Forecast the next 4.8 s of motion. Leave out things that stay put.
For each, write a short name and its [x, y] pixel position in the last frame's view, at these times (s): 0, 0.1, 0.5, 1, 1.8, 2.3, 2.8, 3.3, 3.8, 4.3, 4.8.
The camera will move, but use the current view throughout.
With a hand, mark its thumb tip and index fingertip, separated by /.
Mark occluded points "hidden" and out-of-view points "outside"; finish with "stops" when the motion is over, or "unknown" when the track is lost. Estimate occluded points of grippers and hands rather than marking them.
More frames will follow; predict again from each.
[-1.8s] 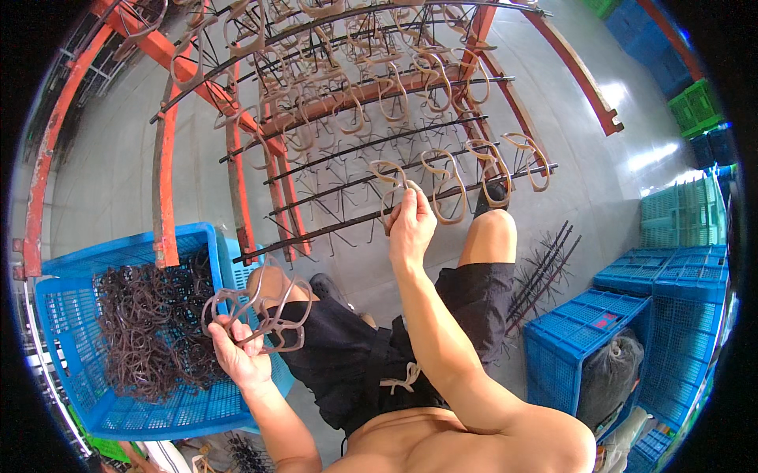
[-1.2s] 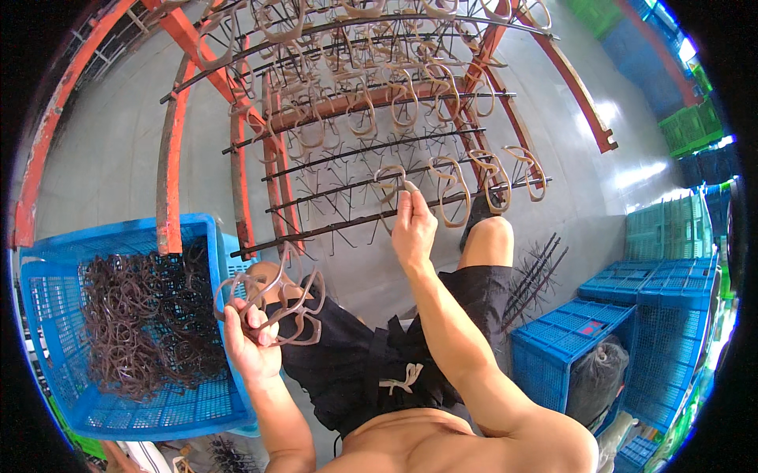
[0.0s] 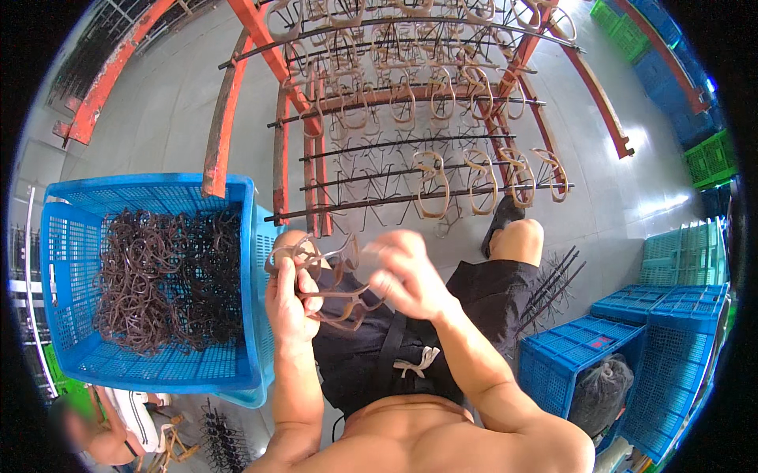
bunch of brown eyeglass frames: [322, 278] [310, 274] [284, 279] [284, 278] [283, 277] [289, 272] [300, 298] [269, 280] stops
brown eyeglass frame: hidden hidden hidden hidden hidden hidden hidden [344, 201] [343, 197] [327, 202] [334, 200]
left hand: [279, 259]/[296, 262] [272, 259]/[287, 261] [249, 279]/[263, 277] [254, 274]/[267, 272] [250, 277]/[265, 273] [253, 272]/[269, 268] [261, 275]/[278, 276] [263, 280]/[268, 276] [259, 280]/[266, 278] stops
right hand: [375, 277]/[371, 252] [358, 305]/[353, 290] [400, 194]/[404, 181] [401, 189]/[397, 185] [380, 186]/[386, 176] [387, 186]/[392, 177] [332, 276]/[324, 251] [356, 203]/[360, 190] [356, 198]/[357, 186] [333, 196]/[336, 184] [340, 196]/[344, 182]

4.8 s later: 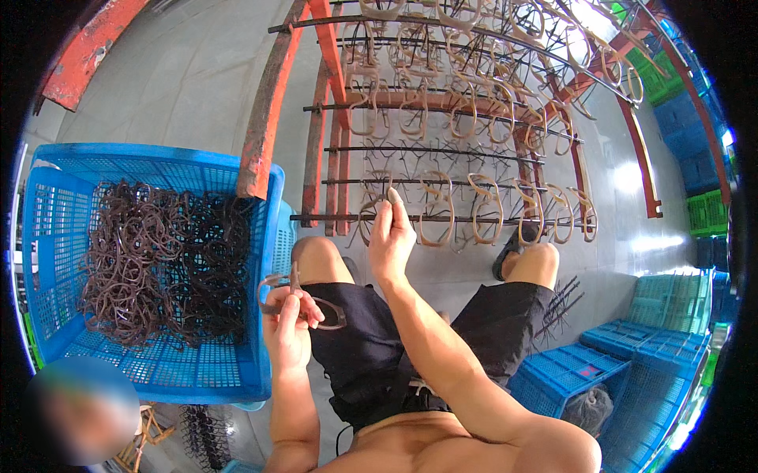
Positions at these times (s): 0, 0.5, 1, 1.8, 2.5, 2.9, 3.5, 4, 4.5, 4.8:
bunch of brown eyeglass frames: [300, 300] [306, 300] [309, 299] [340, 336] hidden hidden hidden hidden hidden hidden
brown eyeglass frame: hidden hidden hidden hidden [554, 275] [577, 226] [570, 218] [572, 217] [561, 214] [558, 213]
brown eyeglass frame: hidden hidden hidden hidden [515, 317] [505, 306] [501, 309] [499, 310] [484, 301] [484, 294]
left hand: [291, 297]/[295, 296] [302, 295]/[304, 290] [305, 294]/[311, 292] [292, 317]/[309, 335] [522, 327]/[519, 310] [503, 322]/[511, 311] [495, 325]/[507, 315] [507, 329]/[498, 313] [483, 316]/[491, 283] [482, 316]/[491, 274]
right hand: [385, 205]/[388, 189] [382, 203]/[384, 189] [381, 200]/[383, 186] [411, 281]/[403, 267] [558, 292]/[557, 272] [583, 240]/[580, 232] [575, 231]/[573, 222] [577, 230]/[575, 221] [567, 224]/[565, 215] [563, 224]/[563, 214]

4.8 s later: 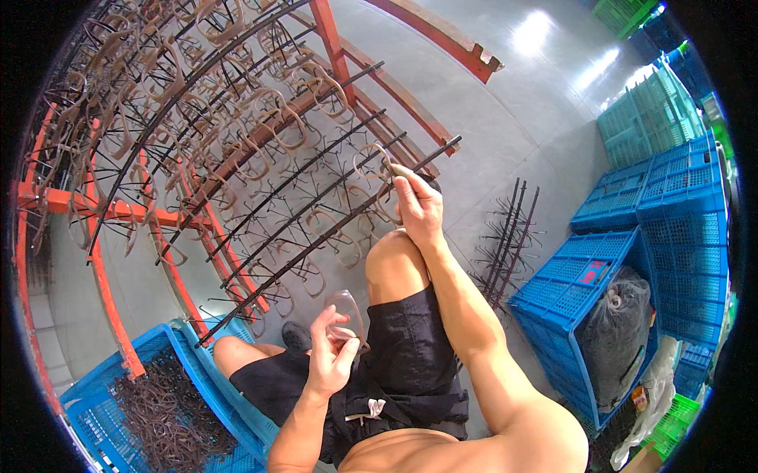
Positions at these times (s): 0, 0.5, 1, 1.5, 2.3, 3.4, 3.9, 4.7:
brown eyeglass frame: [377, 179] [391, 173] stops
brown eyeglass frame: [346, 323] [345, 315] [340, 231] [357, 196] [351, 198] [353, 205] stops
brown eyeglass frame: hidden hidden hidden hidden hidden [254, 403] [317, 233] [316, 227]
left hand: [357, 343]/[332, 305] [355, 335]/[337, 307] [295, 304]/[284, 284] [202, 395]/[195, 402] [212, 383]/[214, 382] [249, 395]/[255, 390] [188, 360]/[188, 361] [180, 390]/[180, 382]
right hand: [397, 180]/[393, 168] [409, 173]/[404, 163] [366, 238]/[359, 224] [375, 188]/[369, 182] [369, 190]/[365, 180] [263, 394]/[250, 384] [339, 228]/[338, 218] [340, 216]/[332, 213]

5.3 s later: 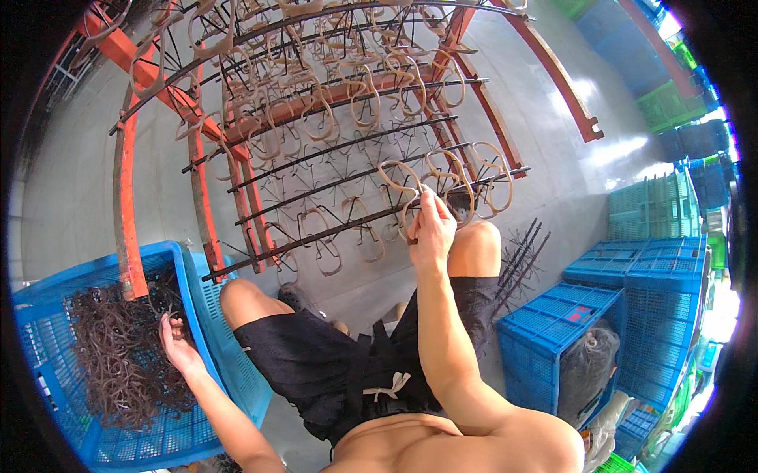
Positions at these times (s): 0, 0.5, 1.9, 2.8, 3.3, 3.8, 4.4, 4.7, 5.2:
bunch of brown eyeglass frames: [163, 305] [164, 306] [158, 328] [285, 307] [214, 311] [208, 318] [232, 320] [254, 324] [289, 346]
brown eyeglass frame: hidden hidden hidden hidden [360, 245] [347, 214] [336, 214] [349, 213] [348, 223]
left hand: [162, 323]/[163, 314] [163, 323]/[163, 314] [131, 349]/[135, 336] [344, 365]/[322, 337] [216, 342]/[203, 330] [205, 343]/[199, 330] [221, 340]/[220, 325] [235, 343]/[237, 339] [264, 351]/[261, 348]
right hand: [428, 194]/[419, 192] [430, 201]/[425, 199] [422, 195]/[416, 187] [313, 335]/[303, 332] [381, 259]/[380, 247] [370, 214]/[365, 202] [351, 217]/[350, 203] [359, 222]/[365, 206] [287, 343]/[283, 306]

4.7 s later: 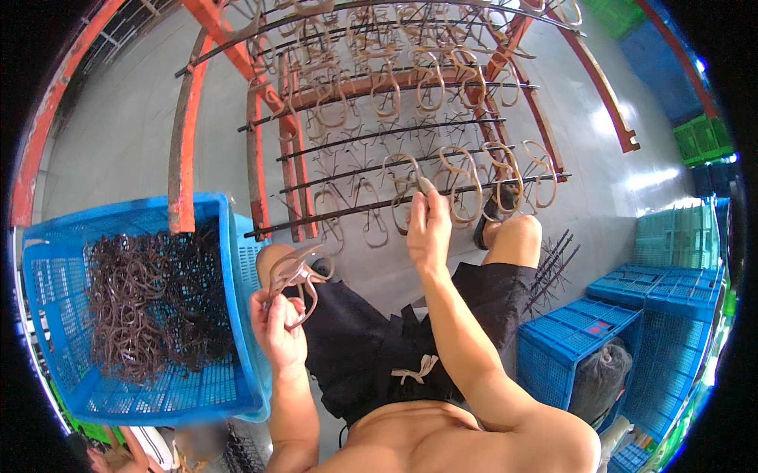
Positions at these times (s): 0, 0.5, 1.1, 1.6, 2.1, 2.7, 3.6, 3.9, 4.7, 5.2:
bunch of brown eyeglass frames: [298, 281] [333, 306] hidden hidden hidden hidden hidden hidden hidden hidden
brown eyeglass frame: hidden hidden [294, 288] [300, 294] [300, 303] [317, 297] [316, 221] [315, 217] [288, 215] [300, 214]
left hand: [275, 297]/[277, 294] [305, 309]/[303, 305] [285, 305]/[281, 303] [307, 316]/[291, 310] [285, 308]/[281, 303] [309, 311]/[299, 307] [279, 242]/[277, 238] [290, 226]/[286, 223] [278, 229]/[283, 235] [284, 223]/[291, 229]
right hand: [414, 198]/[421, 185] [333, 302]/[335, 264] [374, 205]/[375, 197] [373, 199]/[367, 190] [351, 200]/[360, 183] [339, 272]/[348, 228] [319, 223]/[330, 201] [321, 214]/[326, 203] [296, 220]/[301, 202] [308, 223]/[314, 204]

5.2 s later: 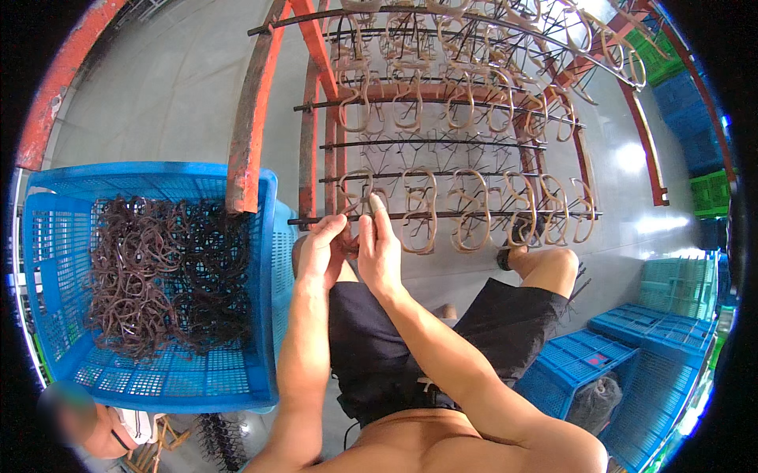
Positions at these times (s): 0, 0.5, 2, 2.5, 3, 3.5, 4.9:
black spiked hanging rod: [444, 214] [455, 211] [447, 224] [438, 213] [514, 162] hidden hidden
black spiked hanging rod: [430, 174] [430, 174] [430, 174] [430, 174] [430, 174] [430, 174] [448, 175]
left hand: [338, 216]/[344, 223] [327, 174]/[335, 187] [337, 210]/[334, 215] [313, 225]/[306, 213] [123, 272]/[43, 229] unknown
right hand: [364, 221]/[371, 202] [579, 274]/[569, 271] [572, 223]/[572, 207] [574, 217]/[574, 204] [687, 249]/[697, 243] unknown

